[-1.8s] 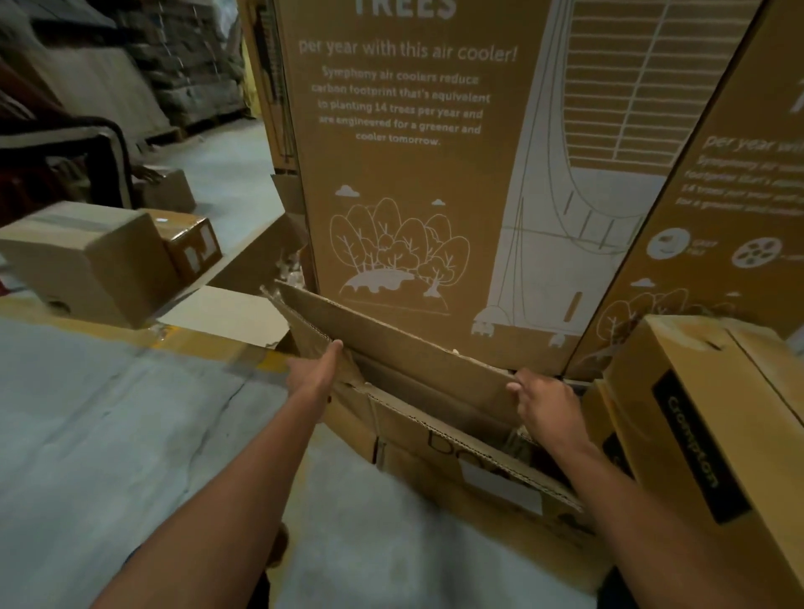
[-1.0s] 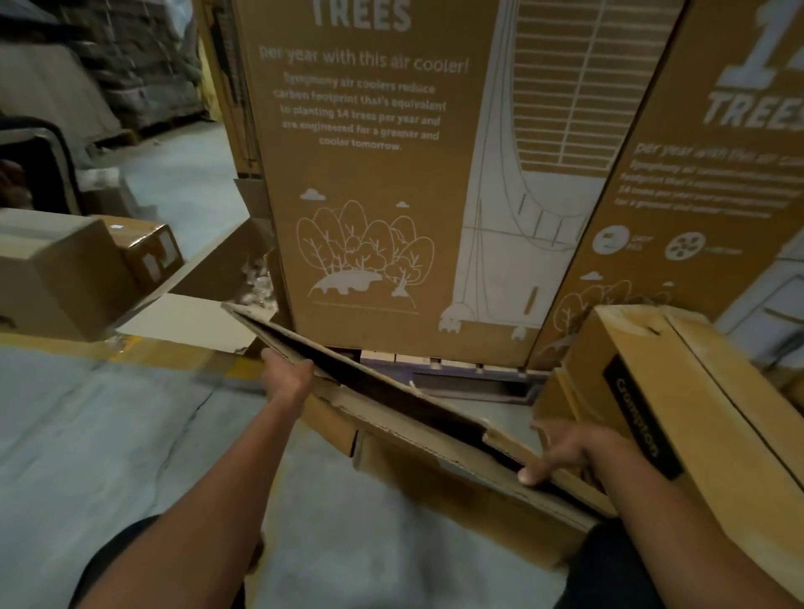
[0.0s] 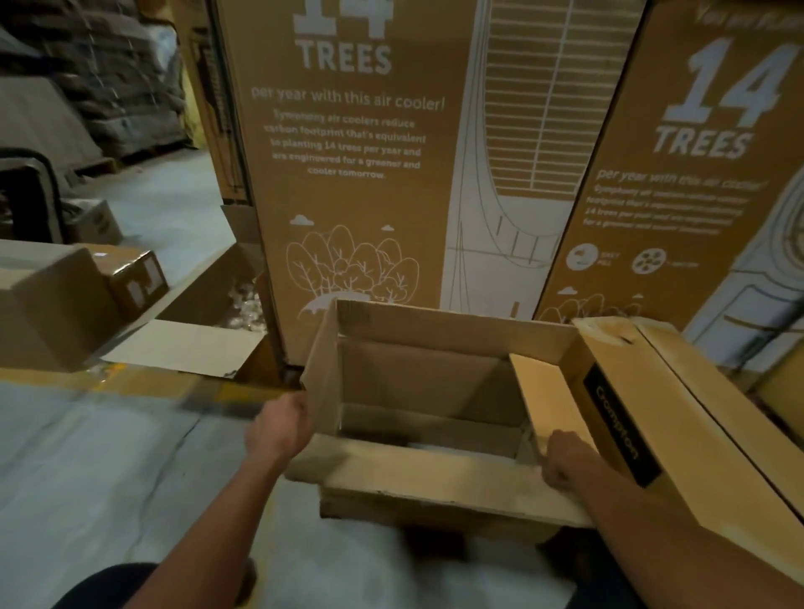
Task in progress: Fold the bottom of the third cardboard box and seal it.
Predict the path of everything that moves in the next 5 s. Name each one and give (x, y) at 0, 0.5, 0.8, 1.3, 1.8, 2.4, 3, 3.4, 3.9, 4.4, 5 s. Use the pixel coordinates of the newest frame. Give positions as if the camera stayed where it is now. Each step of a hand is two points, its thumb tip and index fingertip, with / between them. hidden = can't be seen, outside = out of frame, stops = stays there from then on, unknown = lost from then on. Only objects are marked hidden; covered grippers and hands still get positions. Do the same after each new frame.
brown boAt cardboard box: (440, 427) (444, 425) (432, 426) (404, 441) (411, 442) (414, 458) (413, 467) (411, 463) (430, 457) (419, 456) (419, 456)
left hand: (305, 408)/(308, 413) (334, 404)/(317, 386) (304, 401)/(309, 401) (303, 450)/(300, 443) (313, 529)/(324, 475) (324, 438)/(299, 396) (385, 382)/(370, 336) (377, 415)/(377, 403) (347, 476)/(348, 426) (259, 492)/(254, 441) (179, 584)/(171, 574)
right hand: (548, 475)/(559, 459) (539, 445)/(537, 446) (537, 424)/(532, 420) (502, 440)/(503, 440) (475, 493)/(470, 455) (468, 432)/(472, 411) (424, 409)/(428, 336) (416, 432)/(413, 399) (352, 467)/(359, 410) (285, 519)/(276, 458) (229, 599)/(226, 562)

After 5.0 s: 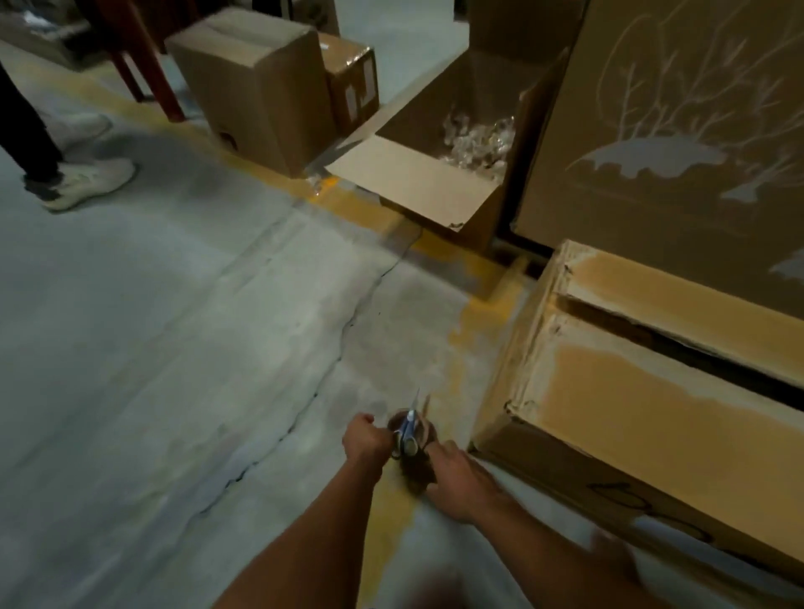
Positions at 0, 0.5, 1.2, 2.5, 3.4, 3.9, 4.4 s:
roll of brown packing tape: (410, 434) (404, 431) (413, 407) (748, 388) (799, 370) (722, 365) (720, 381)
blue-handled scissors: (410, 428) (411, 420) (412, 403) outside outside stops
left hand: (382, 436)/(373, 419) (435, 441)/(407, 421) (438, 437)/(410, 419) outside outside (723, 374)/(788, 275) (684, 379)/(762, 336)
right hand: (430, 480)/(426, 437) (425, 477)/(423, 449) (452, 477)/(450, 443) outside outside outside outside

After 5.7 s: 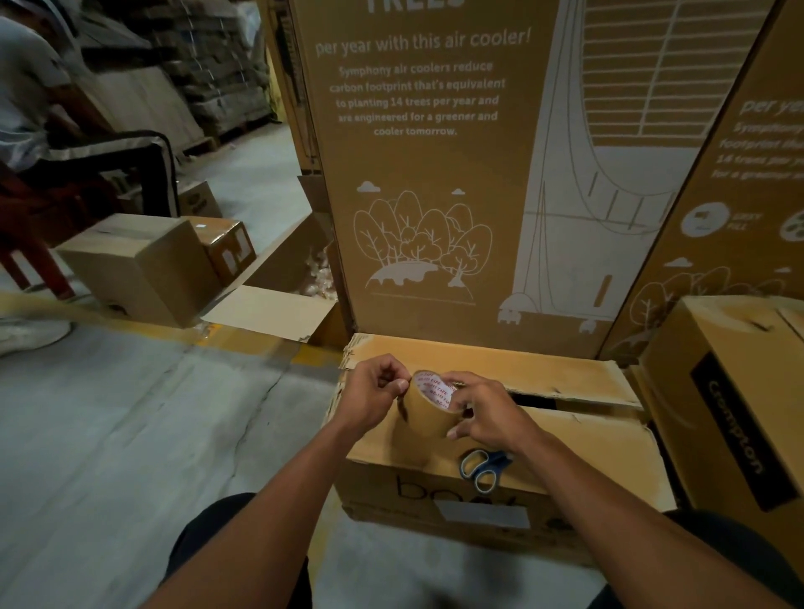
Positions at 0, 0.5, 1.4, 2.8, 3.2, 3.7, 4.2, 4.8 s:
roll of brown packing tape: (431, 403) (423, 400) (424, 373) (453, 361) (441, 390) (430, 389) (428, 390) (441, 384)
left hand: (402, 383)/(407, 383) (383, 387)/(397, 363) (390, 351)/(396, 359) (329, 353)/(332, 355) (324, 367)/(329, 370) (325, 381)/(330, 385) (330, 382)/(322, 377) (344, 368)/(344, 386)
right hand: (448, 432)/(457, 419) (439, 429)/(442, 414) (419, 407)/(431, 358) (453, 351)/(448, 333) (433, 377)/(443, 360) (421, 379)/(432, 358) (417, 380)/(429, 357) (452, 388)/(472, 375)

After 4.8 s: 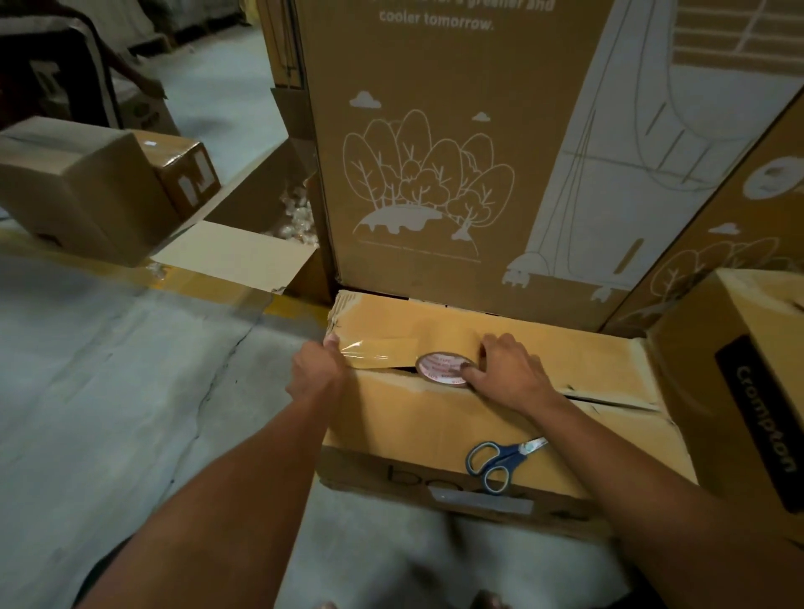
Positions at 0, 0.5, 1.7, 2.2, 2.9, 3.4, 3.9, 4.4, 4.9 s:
brown boAt cardboard box: (502, 414) (484, 413) (448, 414) (438, 406) (433, 407) (424, 401) (413, 398) (408, 401) (416, 404)
roll of brown packing tape: (446, 358) (425, 359) (468, 369) (518, 376) (568, 373) (632, 392) (676, 407) (628, 427) (635, 421)
left hand: (328, 333)/(328, 353) (306, 339)/(305, 347) (333, 356)/(288, 336) (377, 369)/(330, 338) (439, 398)/(418, 352) (528, 412)/(479, 361) (643, 447)/(567, 368) (659, 463)/(627, 390) (500, 404)/(478, 360)
right hand: (461, 365)/(483, 349) (437, 364)/(454, 342) (469, 371)/(482, 340) (511, 390)/(537, 348) (560, 387)/(594, 346) (664, 403)/(680, 381) (697, 404)/(694, 377) (630, 416)/(645, 383) (509, 399)/(534, 373)

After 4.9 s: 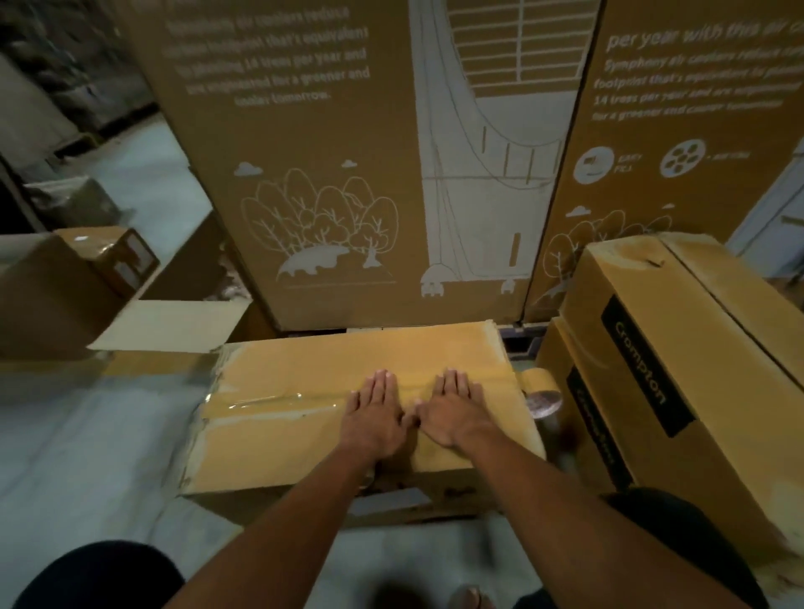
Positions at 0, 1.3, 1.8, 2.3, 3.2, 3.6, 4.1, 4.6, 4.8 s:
roll of brown packing tape: (539, 393) (539, 393) (539, 393) (539, 393) (532, 396) (533, 396) (534, 384) (529, 329) (510, 322)
blue-handled scissors: hidden (399, 426) (537, 388) (542, 431) (554, 431) (535, 420) (521, 424) (457, 423) (442, 422)
left hand: (411, 404)/(390, 370) (400, 448)/(388, 440) (544, 423)/(537, 410) (529, 353)/(526, 364) (513, 375)/(498, 361) (517, 378)/(501, 366) (525, 361)/(515, 362) (516, 307)/(510, 305) (495, 295)/(497, 301)
right hand: (417, 398)/(441, 370) (444, 429)/(460, 387) (515, 394)/(538, 403) (555, 447)/(550, 442) (573, 424)/(565, 458) (544, 424)/(547, 447) (540, 439)/(538, 439) (474, 436)/(485, 429) (463, 423)/(472, 410)

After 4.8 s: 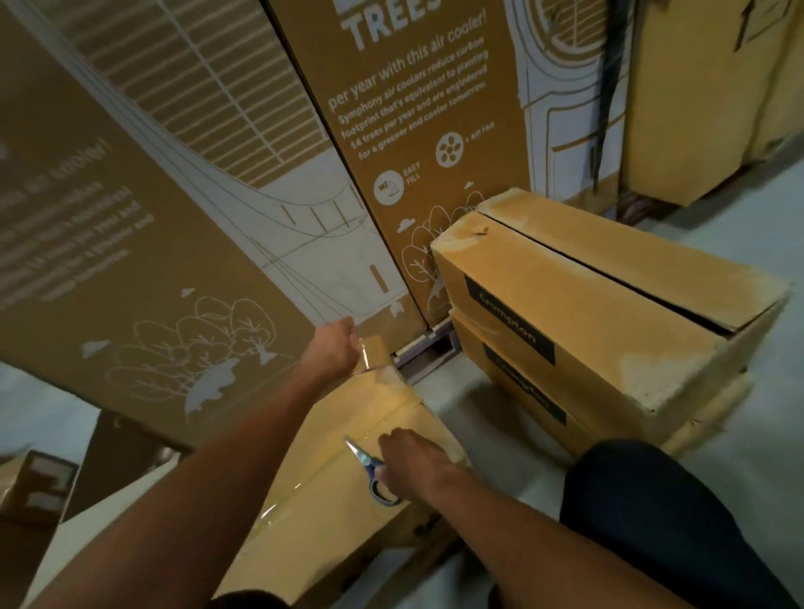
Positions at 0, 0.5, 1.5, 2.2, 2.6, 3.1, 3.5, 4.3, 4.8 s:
roll of brown packing tape: (371, 354) (359, 406) (432, 377) (498, 484) (489, 494) (492, 501) (491, 504) (488, 496) (488, 496)
left hand: (350, 337)/(352, 342) (340, 395)/(341, 390) (412, 352)/(412, 365) (393, 335)/(391, 335) (387, 341)/(385, 341) (385, 351)/(381, 353) (385, 351)/(384, 346) (377, 351)/(385, 345) (380, 361)/(393, 360)
right hand: (379, 462)/(388, 443) (392, 428)/(411, 386) (429, 416)/(449, 371) (462, 460)/(478, 431) (461, 465)/(477, 440) (463, 469)/(476, 442) (463, 477)/(476, 447) (428, 411)/(436, 421) (392, 382)/(398, 388)

